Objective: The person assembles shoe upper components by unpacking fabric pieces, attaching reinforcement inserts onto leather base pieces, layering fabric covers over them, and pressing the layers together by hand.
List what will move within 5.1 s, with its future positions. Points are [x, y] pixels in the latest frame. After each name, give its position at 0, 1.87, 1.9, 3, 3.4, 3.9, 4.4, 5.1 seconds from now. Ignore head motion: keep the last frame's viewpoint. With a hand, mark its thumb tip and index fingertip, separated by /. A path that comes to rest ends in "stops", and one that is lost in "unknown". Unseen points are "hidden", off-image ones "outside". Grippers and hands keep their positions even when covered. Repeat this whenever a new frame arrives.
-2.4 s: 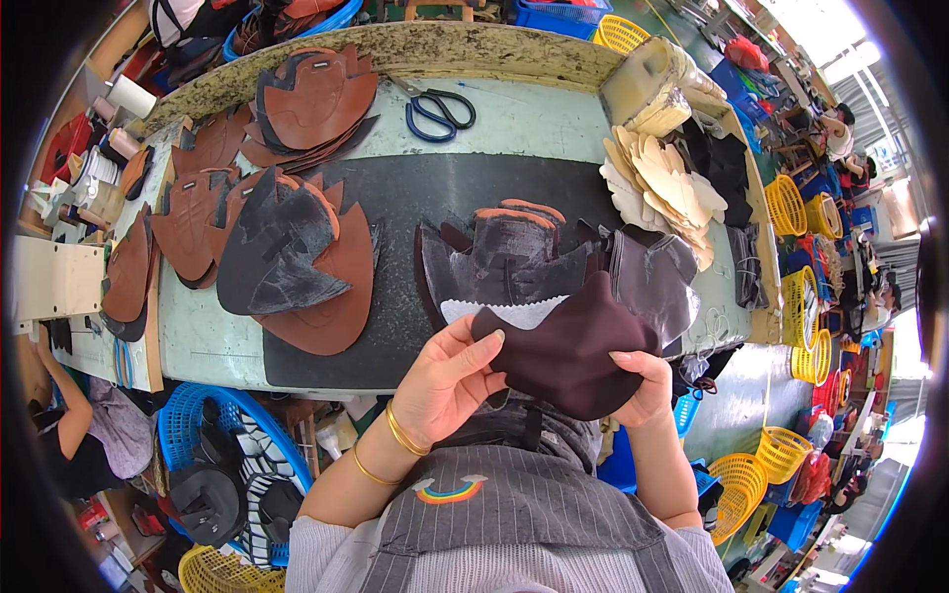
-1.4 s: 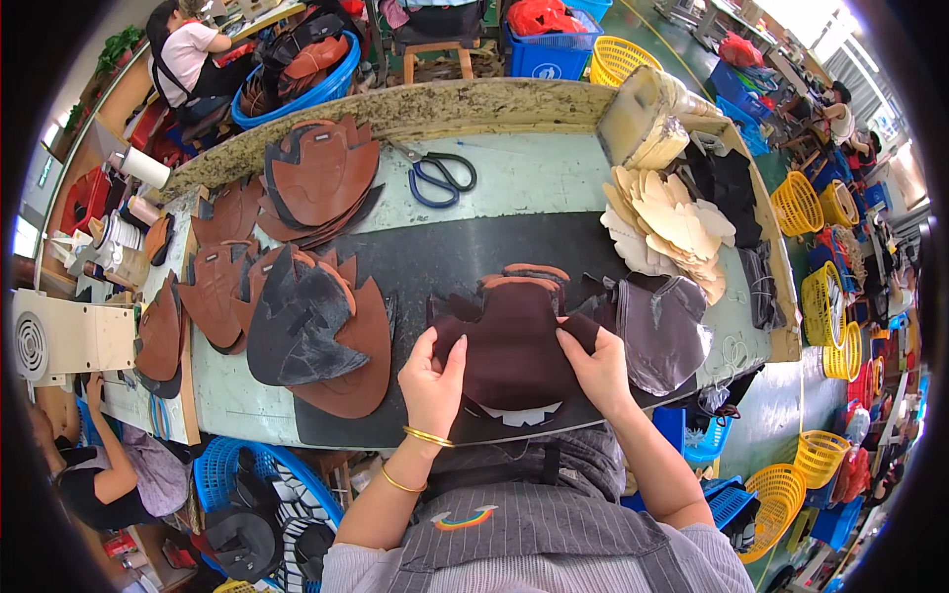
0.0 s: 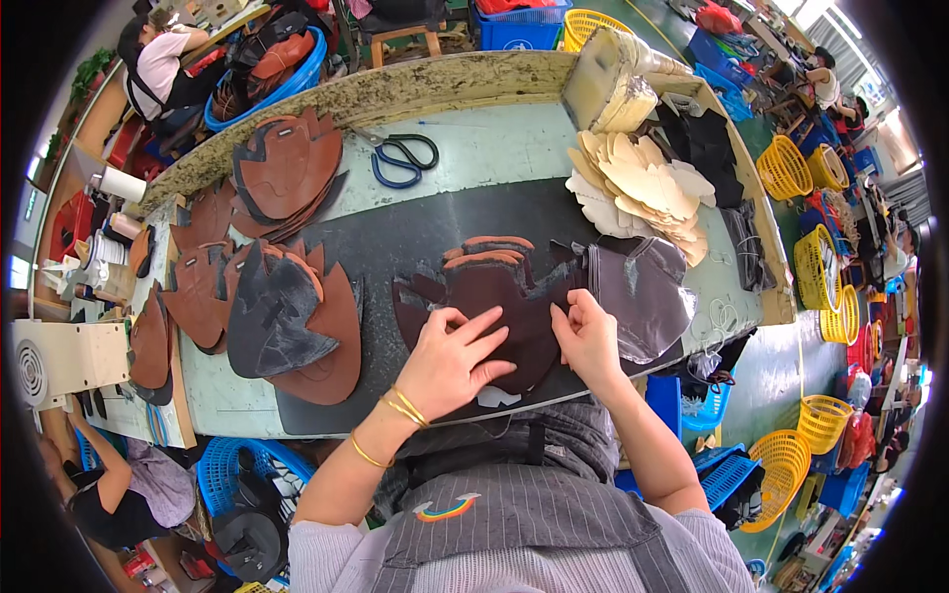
maroon fabric cover: [512, 319] [494, 313] [490, 315] hidden hidden hidden hidden hidden
brown leather upper with black backing: [274, 314] [274, 314] [274, 314] [475, 313] [495, 287] [479, 306] stops
white serrated reinforcement insert: hidden hidden hidden [646, 177] [641, 171] [614, 253] [508, 320] [519, 335]
left hand: [503, 372]/[501, 335] [439, 313]/[451, 318] [442, 316]/[451, 316] [495, 391]/[502, 369] [526, 337]/[521, 315] [547, 301]/[557, 286] [530, 361]/[537, 341] [545, 367]/[552, 352]
right hand: [552, 310]/[561, 306] [469, 400]/[454, 381] [478, 413]/[463, 395] [621, 215]/[627, 209] [649, 191]/[650, 179] [561, 314]/[567, 286] [549, 354]/[550, 340] [561, 360]/[563, 346]

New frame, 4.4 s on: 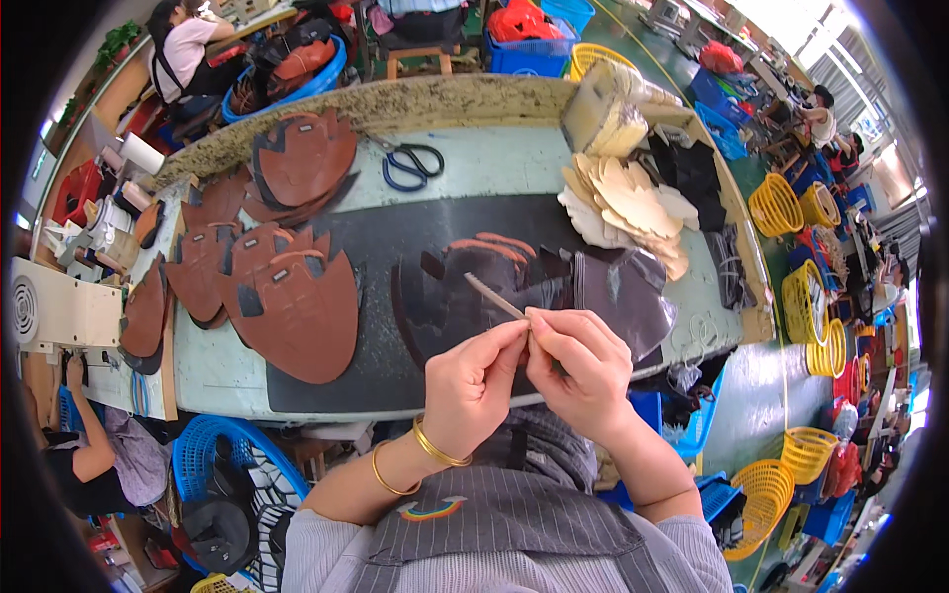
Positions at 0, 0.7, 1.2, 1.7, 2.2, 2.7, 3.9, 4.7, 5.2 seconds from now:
white serrated reinforcement insert: [500, 299] [511, 321] [481, 404] [479, 347] [484, 354] [455, 344] stops
tan backing paper: hidden hidden [582, 438] [560, 425] [562, 416] [563, 409] stops
maroon fabric cover: hidden [621, 306] [621, 306] [621, 306] [621, 306] [621, 302] [524, 310] [520, 345] [527, 362]
clear plastic film: hidden hidden hidden hidden hidden hidden hidden [525, 332] [605, 451]
left hand: [517, 343]/[525, 325] [530, 354]/[537, 339] [433, 338]/[438, 358] [448, 343]/[446, 317] [449, 346]/[449, 314] [562, 375]/[555, 340] [521, 331]/[527, 325] [489, 339]/[505, 347] [552, 370]/[551, 356]
right hand: [535, 338]/[537, 321] [546, 350]/[547, 335] [592, 411]/[583, 404] [507, 350]/[520, 329] [506, 361]/[534, 336] [604, 330]/[607, 325] [541, 337]/[539, 324] [531, 371]/[527, 373] [636, 451]/[648, 438]

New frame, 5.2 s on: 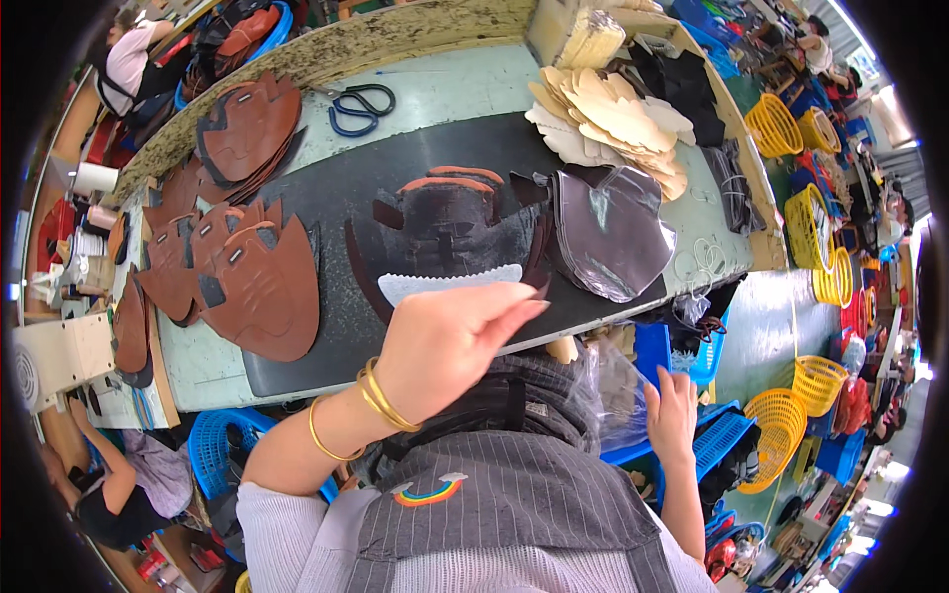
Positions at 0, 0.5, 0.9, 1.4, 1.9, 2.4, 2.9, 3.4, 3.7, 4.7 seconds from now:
maroon fabric cover: [501, 311] [512, 331] [469, 306] [450, 258] [451, 251] [450, 267] [451, 270] [474, 265] [472, 271] [456, 268]
left hand: [529, 320]/[527, 301] [427, 360]/[464, 373] [420, 294]/[413, 290] [392, 258]/[384, 244] [384, 238]/[378, 221] [393, 254]/[383, 237] [394, 268]/[381, 240] [465, 307]/[468, 273] [475, 350]/[469, 297] [430, 347]/[432, 301]
right hand: [645, 393]/[657, 377] [574, 299]/[514, 285] [545, 279]/[514, 268] [499, 258]/[495, 250] [504, 242]/[502, 226] [498, 263]/[497, 250] [498, 267]/[499, 250] [519, 263]/[530, 253] [531, 260]/[545, 245] [518, 299]/[501, 284]

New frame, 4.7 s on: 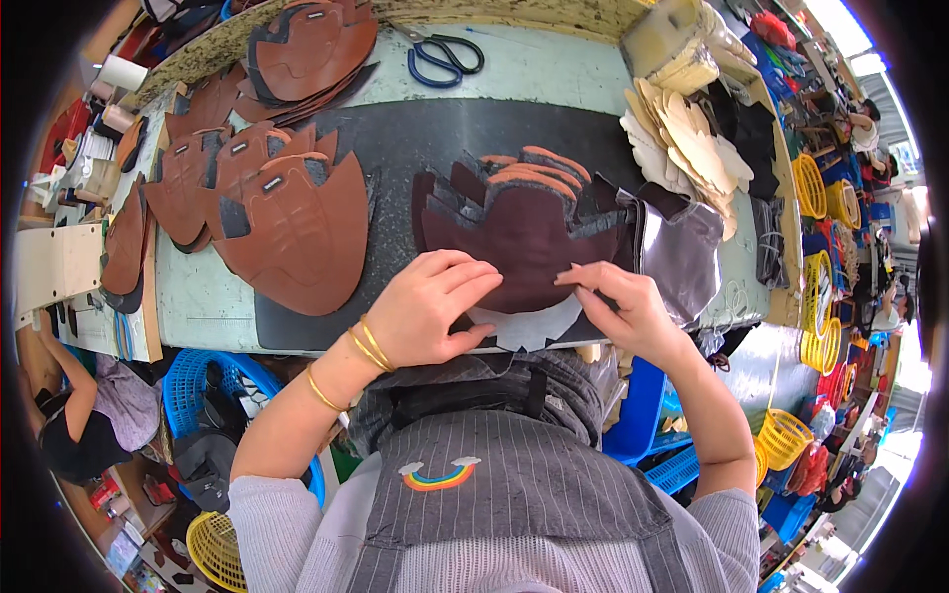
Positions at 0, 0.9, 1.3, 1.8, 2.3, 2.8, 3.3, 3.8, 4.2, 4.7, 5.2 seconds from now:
stack of layered leather shoe uppers: [534, 175] [534, 175] [534, 175] [534, 175] [534, 175] [518, 215] [529, 212] [525, 97] [548, 60] stops
maroon fabric cover: [526, 252] [526, 249] [524, 262] [527, 268] [531, 260] [489, 257] [525, 248] [525, 110] [548, 63] stops
brown leather upper with black backing: [297, 237] [297, 237] [297, 237] [297, 237] [297, 237] [297, 237] [297, 237] [297, 237] [297, 237] [321, 205] [442, 157]
left hand: [478, 326]/[496, 280] [466, 291]/[488, 268] [475, 322]/[495, 313] [469, 317]/[484, 305] [484, 251]/[488, 207] [463, 245]/[418, 190] [487, 250]/[474, 206] [461, 169]/[446, 138] [265, 283]/[236, 275] [340, 263]/[306, 227] [345, 192]/[340, 205]
right hand: [581, 299]/[569, 280] [580, 300]/[571, 289] [570, 334]/[563, 324] [583, 337]/[576, 331] [531, 394]/[504, 367] [492, 254]/[520, 181] [588, 268]/[631, 212] [573, 104]/[586, 82] [545, 78]/[568, 66] [367, 286]/[358, 266] [477, 213]/[475, 205]

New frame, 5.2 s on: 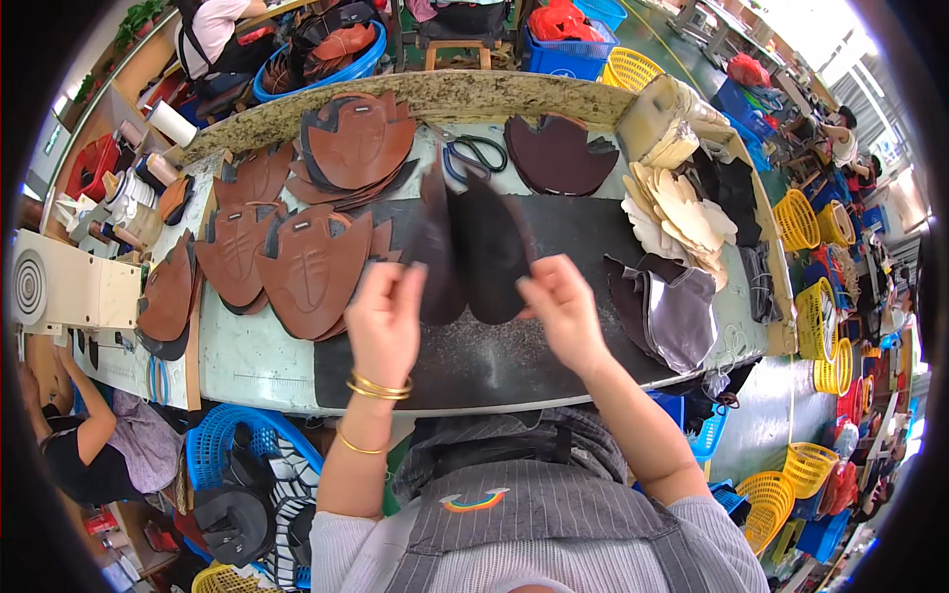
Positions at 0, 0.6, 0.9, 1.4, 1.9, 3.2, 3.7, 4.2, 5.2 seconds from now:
brown leather upper with black backing: [489, 249] [552, 287] [555, 281] [545, 281] stops
brown leather upper with black backing: [434, 249] [502, 251] [502, 251] [446, 243] [371, 280] stops
white serrated reinforcement insert: hidden [676, 208] [720, 202] [649, 273] [578, 307] [574, 327] [633, 351] [601, 374] [570, 317]
tan backing paper: hidden hidden hidden hidden hidden hidden [623, 309] [614, 437] [615, 425]
left hand: [413, 275]/[407, 286] [546, 375]/[554, 341] [539, 375]/[550, 344] [416, 294]/[427, 249] [530, 335]/[529, 310] [596, 360]/[605, 347] [604, 386]/[612, 386] [585, 361]/[590, 346] [574, 337]/[558, 301]
right hand: [517, 293]/[515, 286] [678, 224]/[684, 221] [722, 227]/[723, 226] [664, 290]/[665, 278] [573, 363]/[559, 334] [617, 359]/[618, 343] [643, 327]/[621, 324] [605, 382]/[613, 349] [565, 351]/[565, 331]

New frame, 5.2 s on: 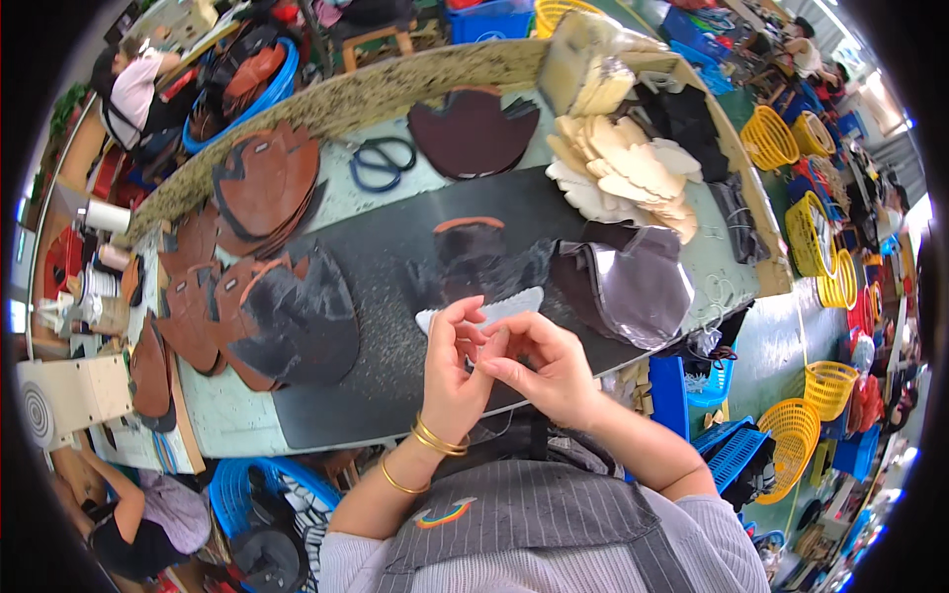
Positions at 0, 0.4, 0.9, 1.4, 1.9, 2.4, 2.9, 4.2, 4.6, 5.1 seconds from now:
tan backing paper: [578, 418] [578, 412] [590, 413] [593, 402] [596, 393] [596, 393] [596, 393] [596, 393] [596, 393] hidden
maroon fabric cover: [641, 285] [641, 285] [641, 285] [641, 285] [640, 282] [554, 319] [503, 302] [534, 351] [557, 392] [559, 399]
clear plastic film: hidden hidden hidden hidden hidden hidden hidden [536, 334] [631, 414] hidden
left hand: [504, 341]/[480, 303] [581, 343]/[597, 321] [509, 325]/[593, 310] [502, 352]/[578, 315] [486, 366]/[494, 341] [556, 358]/[550, 347] [521, 339]/[533, 324] [504, 337]/[521, 348] [535, 340]/[534, 346] [561, 480]/[549, 457]
right hand: [495, 360]/[491, 336] [612, 338]/[616, 360] [600, 404]/[607, 386] [593, 374]/[599, 372] [634, 311]/[635, 304] [578, 314]/[577, 306] [549, 348]/[534, 323] [537, 375]/[545, 373] [664, 413]/[660, 418] [607, 356]/[557, 357]

